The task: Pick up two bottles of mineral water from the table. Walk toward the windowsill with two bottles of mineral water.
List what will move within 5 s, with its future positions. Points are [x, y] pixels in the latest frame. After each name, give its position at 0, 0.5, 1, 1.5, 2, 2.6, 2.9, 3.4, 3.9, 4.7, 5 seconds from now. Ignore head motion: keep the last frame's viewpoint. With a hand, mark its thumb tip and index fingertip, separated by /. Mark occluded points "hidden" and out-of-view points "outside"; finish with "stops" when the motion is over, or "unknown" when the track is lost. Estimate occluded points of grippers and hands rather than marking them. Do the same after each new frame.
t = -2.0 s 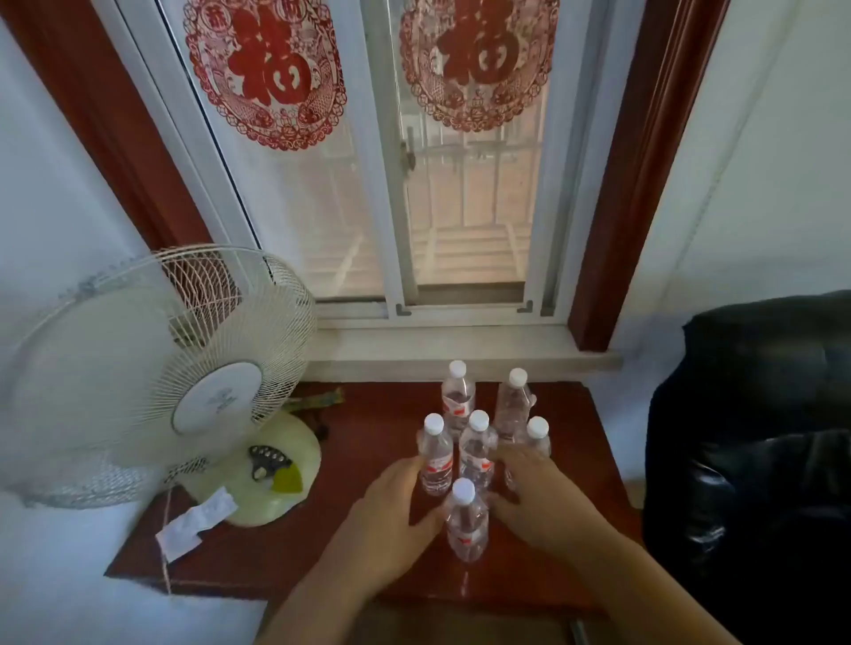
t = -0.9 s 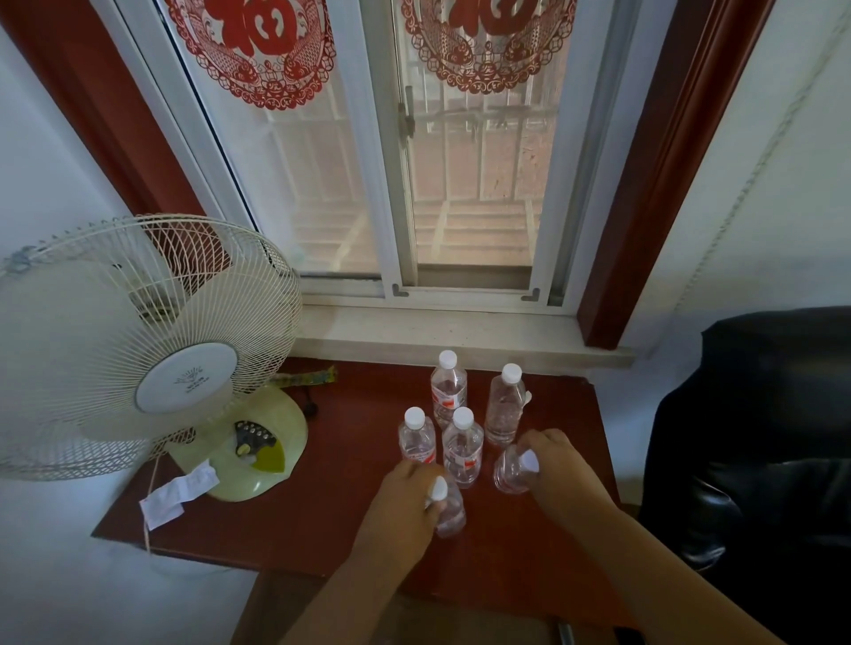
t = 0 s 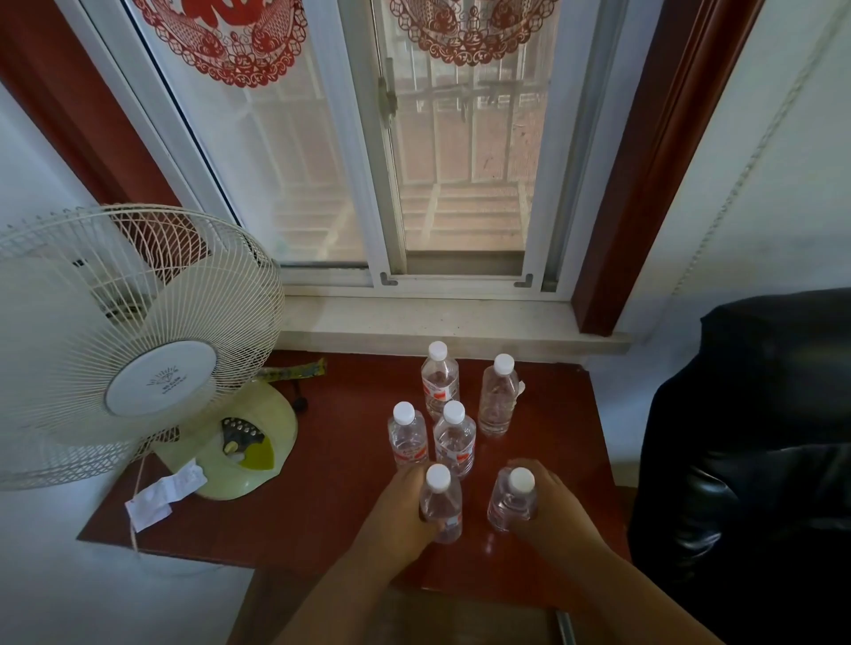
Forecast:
clear water bottle with white cap: [443, 503] [445, 478] [439, 444] [388, 502] outside hidden hidden hidden hidden hidden hidden
clear water bottle with white cap: [512, 499] [525, 497] [546, 474] [481, 617] outside hidden hidden hidden hidden hidden hidden
left hand: [447, 516]/[452, 474] [460, 499]/[445, 439] [463, 476]/[449, 380] [400, 539]/[428, 432] outside unknown
right hand: [501, 523]/[507, 483] [504, 505]/[524, 468] [520, 486]/[573, 427] [467, 605]/[533, 581] outside unknown

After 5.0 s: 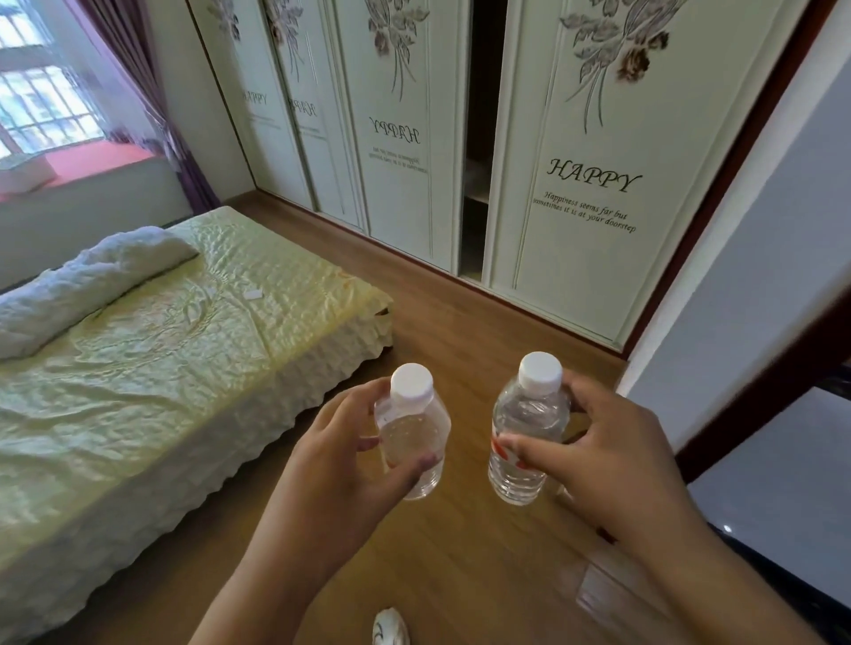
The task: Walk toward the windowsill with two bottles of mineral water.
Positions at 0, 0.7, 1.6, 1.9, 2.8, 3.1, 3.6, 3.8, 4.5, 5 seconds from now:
clear water bottle with white cap: [414, 431] [368, 253] [420, 107] [395, 90] [387, 77] [407, 72] [397, 90] [386, 84] [352, 68] [342, 60]
clear water bottle with white cap: [528, 428] [443, 268] [467, 128] [434, 107] [421, 89] [439, 87] [426, 94] [413, 93] [374, 77] [357, 67]
left hand: [439, 469]/[403, 381] [379, 274]/[367, 226] [433, 126]/[417, 87] [406, 105]/[391, 71] [395, 88]/[383, 63] [416, 82]/[404, 60] [406, 97]/[393, 80] [395, 90]/[381, 75] [361, 75]/[348, 60] [351, 66]/[336, 52]
right hand: [500, 446]/[530, 370] [421, 272]/[456, 245] [452, 130]/[468, 109] [423, 104]/[437, 90] [414, 84]/[425, 76] [432, 84]/[440, 77] [418, 93]/[421, 86] [406, 95]/[410, 86] [369, 77]/[371, 71] [354, 69]/[350, 60]

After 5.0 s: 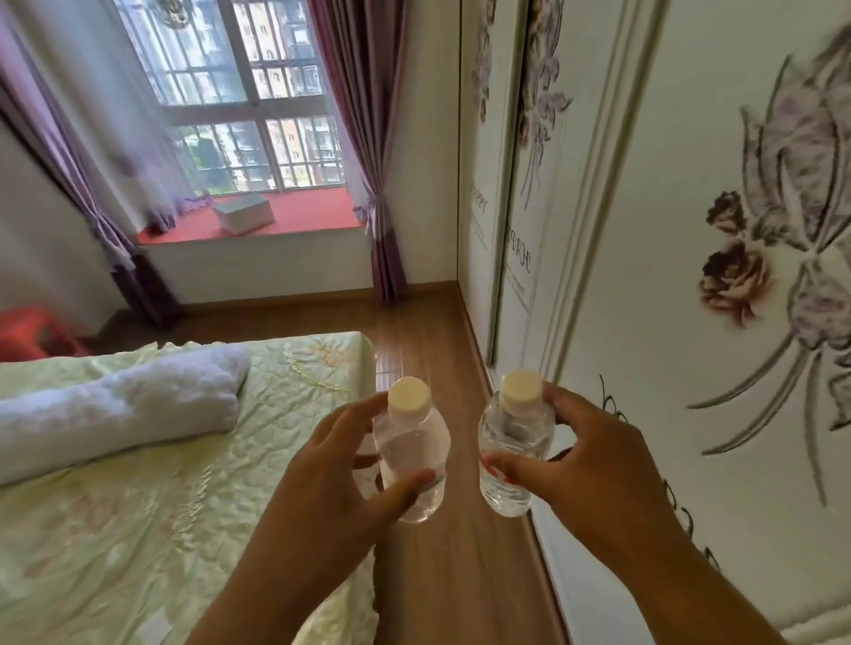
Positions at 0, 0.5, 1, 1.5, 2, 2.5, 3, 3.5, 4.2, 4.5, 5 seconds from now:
clear water bottle with white cap: [412, 450] [431, 361] [389, 250] [381, 207] [385, 179] [367, 159] [355, 151] [349, 141] [312, 135] [288, 138] [248, 134]
clear water bottle with white cap: [515, 443] [504, 358] [445, 266] [423, 218] [420, 183] [399, 163] [383, 157] [371, 144] [335, 137] [310, 138] [265, 137]
left hand: [439, 493]/[407, 398] [453, 385]/[427, 327] [404, 268]/[387, 227] [394, 220]/[377, 190] [397, 187]/[377, 167] [376, 167]/[363, 150] [362, 156]/[349, 141] [357, 144]/[341, 134] [319, 138]/[305, 127] [295, 139]/[280, 132] [254, 139]/[241, 126]
right hand: [483, 464]/[513, 383] [486, 367]/[501, 321] [426, 271]/[450, 244] [411, 223]/[422, 202] [412, 185]/[417, 172] [392, 164]/[400, 155] [376, 160]/[382, 150] [366, 147]/[366, 135] [330, 140]/[331, 130] [307, 141]/[305, 131] [264, 142]/[260, 130]

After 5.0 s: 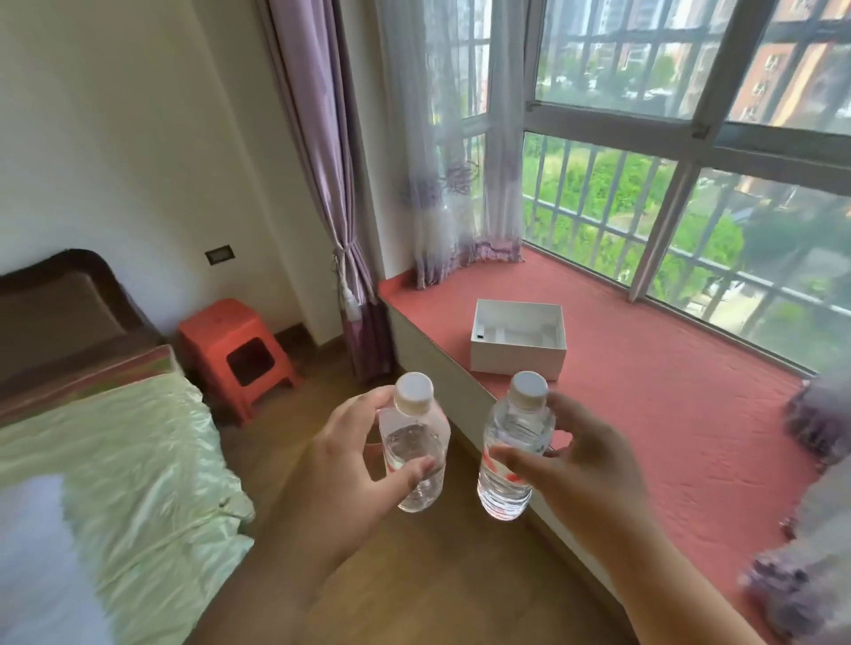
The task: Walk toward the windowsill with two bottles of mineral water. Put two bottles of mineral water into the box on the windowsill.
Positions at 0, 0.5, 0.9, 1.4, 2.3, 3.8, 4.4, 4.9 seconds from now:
clear water bottle with white cap: [415, 442] [431, 321] [429, 247] [452, 207] [516, 208] [544, 323] [541, 322] [537, 309]
clear water bottle with white cap: [515, 446] [497, 316] [481, 258] [488, 226] [538, 214] [539, 325] [531, 336] [533, 322]
open white cardboard box: [517, 338] [517, 338] [517, 338] [517, 338] [517, 338] [517, 338] [511, 331] [508, 317]
left hand: [435, 469]/[408, 397] [446, 332]/[421, 290] [436, 257]/[426, 221] [458, 215]/[456, 186] [514, 212]/[524, 191] [534, 316]/[557, 317] [509, 300]/[520, 297] [484, 286]/[495, 297]
right hand: [497, 457]/[515, 405] [484, 325]/[493, 285] [474, 268]/[483, 236] [478, 229]/[495, 208] [529, 214]/[546, 204] [534, 322]/[549, 323] [514, 325]/[530, 339] [525, 325]/[531, 330]

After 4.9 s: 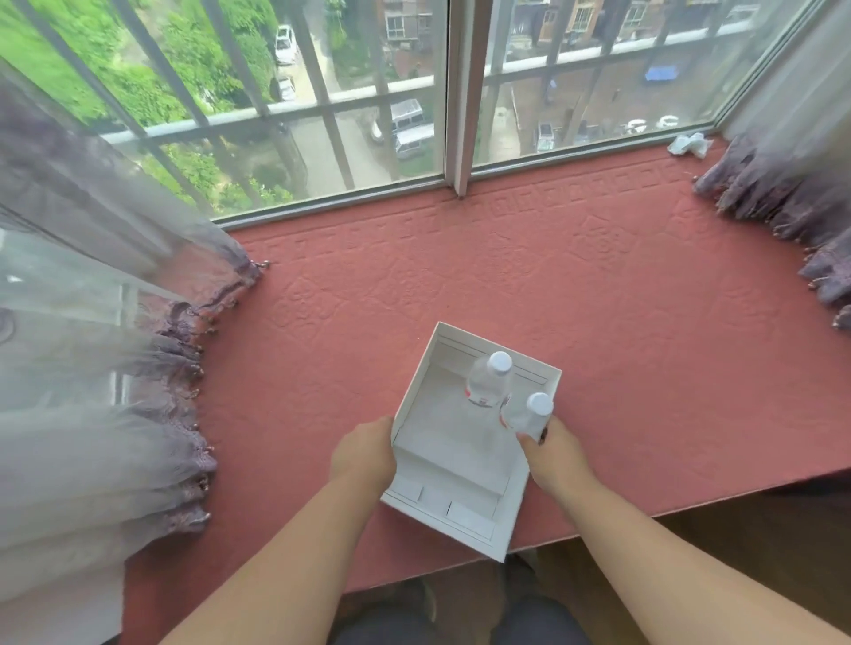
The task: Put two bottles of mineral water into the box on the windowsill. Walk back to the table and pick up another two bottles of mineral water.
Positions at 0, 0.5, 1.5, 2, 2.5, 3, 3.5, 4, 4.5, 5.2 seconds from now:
clear water bottle with white cap: [489, 379] [343, 384] [274, 378] [313, 400] [325, 387] [332, 394] [309, 406] [309, 406] hidden hidden
clear water bottle with white cap: [527, 415] [400, 384] [369, 392] [369, 389] [371, 388] [375, 390] [358, 397] [358, 397] hidden hidden
open white cardboard box: [468, 440] [379, 433] [369, 436] [369, 436] [369, 436] [369, 436] [369, 436] [369, 436] [369, 436] hidden
left hand: [368, 447]/[396, 427] [268, 491]/[293, 460] [298, 383]/[250, 351] [307, 385]/[279, 365] [345, 397]/[311, 370] [356, 410]/[307, 374] [337, 411]/[273, 358] [310, 256]/[294, 181] unknown
right hand: [522, 431]/[526, 420] [411, 402]/[427, 358] [387, 408]/[370, 361] [385, 399]/[370, 366] [380, 397]/[370, 374] [384, 401]/[371, 374] [340, 403]/[361, 340] [386, 214]/[494, 127] unknown

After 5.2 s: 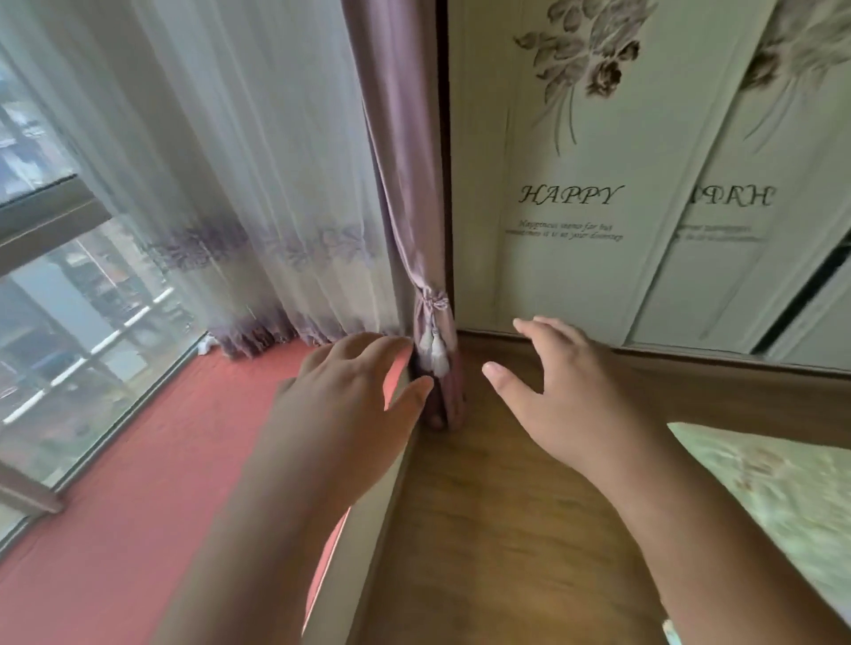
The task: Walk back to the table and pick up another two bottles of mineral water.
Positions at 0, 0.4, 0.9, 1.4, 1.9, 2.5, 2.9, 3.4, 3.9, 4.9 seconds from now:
left hand: [431, 376]/[415, 331] [484, 331]/[470, 301] [434, 266]/[433, 244] [460, 230]/[460, 216] [546, 171]/[541, 159] [630, 151]/[633, 140] [653, 125]/[659, 119] [713, 124]/[719, 119] [825, 110]/[834, 106] outside
right hand: [488, 358]/[512, 317] [541, 344]/[570, 309] [477, 275]/[509, 251] [505, 239]/[533, 224] [575, 179]/[599, 166] [651, 161]/[680, 154] [672, 133]/[703, 131] [730, 134]/[761, 135] [843, 118]/outside outside

